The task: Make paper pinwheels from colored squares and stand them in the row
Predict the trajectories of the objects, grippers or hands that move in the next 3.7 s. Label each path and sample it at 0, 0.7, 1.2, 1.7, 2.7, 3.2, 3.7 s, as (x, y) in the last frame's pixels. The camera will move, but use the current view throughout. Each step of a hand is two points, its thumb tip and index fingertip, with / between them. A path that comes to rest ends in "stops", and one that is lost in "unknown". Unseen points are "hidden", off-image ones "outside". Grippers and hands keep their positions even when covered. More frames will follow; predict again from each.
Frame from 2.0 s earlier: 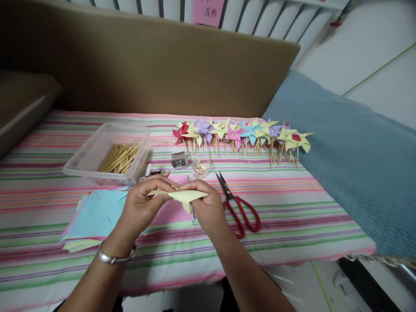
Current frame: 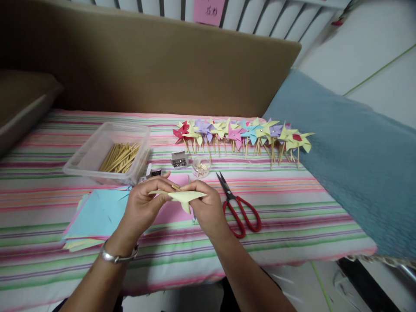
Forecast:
yellow paper pinwheel on a stick: (181, 198) (180, 197) (179, 198) (178, 198) (177, 199) (175, 188) (147, 172)
left hand: (176, 192)/(177, 194) (175, 192)/(174, 192) (174, 192)/(174, 194) (174, 193)/(174, 195) (172, 193)/(172, 194) (172, 190)/(165, 181) (144, 173)/(137, 164)
right hand: (185, 194)/(181, 194) (184, 193)/(179, 192) (183, 196)/(177, 192) (184, 196)/(177, 193) (183, 194)/(176, 193) (179, 193)/(173, 190) (180, 194)/(177, 198)

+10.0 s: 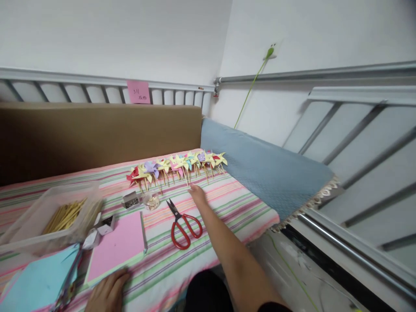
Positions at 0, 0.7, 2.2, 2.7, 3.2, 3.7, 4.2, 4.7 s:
light blue paper square: (40, 279) (40, 279) (61, 272) (67, 268) outside outside (78, 282) (100, 228)
right hand: (189, 185)/(190, 184) (138, 215)/(139, 211) (127, 225)/(124, 224) (123, 233)/(119, 234) (126, 240)/(123, 239) (114, 285)/(113, 276) (107, 271)/(116, 269) (186, 227)/(185, 220)

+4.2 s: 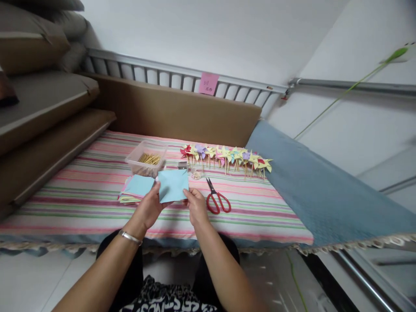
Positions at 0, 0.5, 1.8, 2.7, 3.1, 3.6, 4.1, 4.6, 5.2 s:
light blue paper square: (173, 185) (176, 168) (147, 151) (158, 156) (160, 157) (160, 157) (161, 158) (160, 157) (168, 154)
red-handled scissors: (214, 194) (215, 195) (179, 186) (182, 190) (182, 190) (183, 190) (183, 190) (183, 191) (192, 176)
left hand: (164, 182)/(169, 182) (179, 170)/(175, 168) (151, 154)/(150, 155) (160, 159)/(159, 160) (162, 159)/(160, 161) (163, 160)/(161, 162) (163, 160)/(161, 162) (163, 159)/(160, 162) (170, 158)/(169, 156)
right hand: (183, 189)/(183, 193) (220, 199)/(220, 195) (169, 185)/(169, 184) (173, 188)/(171, 188) (173, 188)/(171, 188) (173, 189)/(172, 188) (173, 189)/(172, 188) (174, 191)/(173, 189) (183, 172)/(187, 169)

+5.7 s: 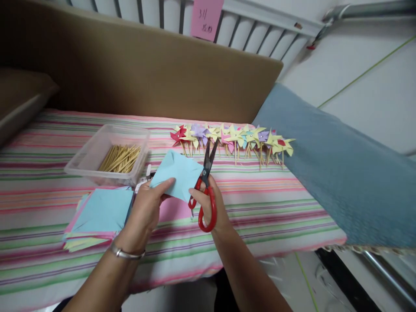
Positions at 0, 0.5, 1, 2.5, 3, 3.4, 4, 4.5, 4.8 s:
light blue paper square: (176, 175) (122, 159) (128, 160) (132, 161) (128, 160) (98, 154) (179, 178) (168, 183) (142, 169)
red-handled scissors: (205, 182) (178, 207) (174, 215) (175, 214) (175, 215) (176, 212) (211, 183) (204, 184) (189, 199)
left hand: (174, 177)/(172, 173) (125, 163)/(123, 163) (128, 164)/(127, 163) (133, 164)/(131, 162) (127, 162)/(127, 161) (99, 158)/(99, 151) (177, 181)/(180, 177) (167, 178)/(165, 175) (139, 165)/(138, 163)
right hand: (190, 188)/(193, 176) (164, 209)/(161, 199) (156, 219)/(156, 211) (157, 216)/(158, 210) (162, 219)/(160, 210) (166, 218)/(162, 202) (196, 188)/(201, 173) (191, 189)/(193, 172) (178, 200)/(176, 189)

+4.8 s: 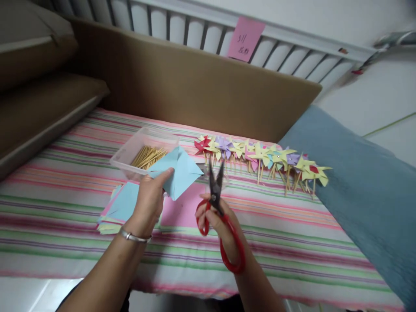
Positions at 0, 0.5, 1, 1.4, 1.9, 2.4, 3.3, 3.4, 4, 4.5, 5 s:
light blue paper square: (176, 172) (165, 164) (164, 164) (166, 165) (167, 165) (168, 165) (165, 165) (161, 163) (171, 166) (202, 186) (197, 192)
red-handled scissors: (216, 210) (191, 227) (191, 226) (192, 225) (192, 224) (192, 224) (191, 225) (191, 225) (215, 203) (231, 199) (225, 200)
left hand: (175, 168)/(172, 166) (164, 163)/(161, 163) (163, 163)/(161, 164) (164, 166)/(164, 167) (165, 165)/(164, 163) (165, 166)/(164, 162) (162, 164)/(162, 163) (158, 162)/(159, 162) (170, 166)/(170, 164) (200, 185)/(199, 181) (199, 191)/(193, 192)
right hand: (207, 208)/(203, 197) (180, 226)/(177, 226) (178, 224)/(177, 225) (176, 223)/(178, 221) (177, 225)/(178, 221) (177, 224)/(178, 220) (177, 225)/(178, 220) (178, 226)/(178, 220) (202, 203)/(208, 189) (215, 200)/(221, 185) (213, 202)/(215, 184)

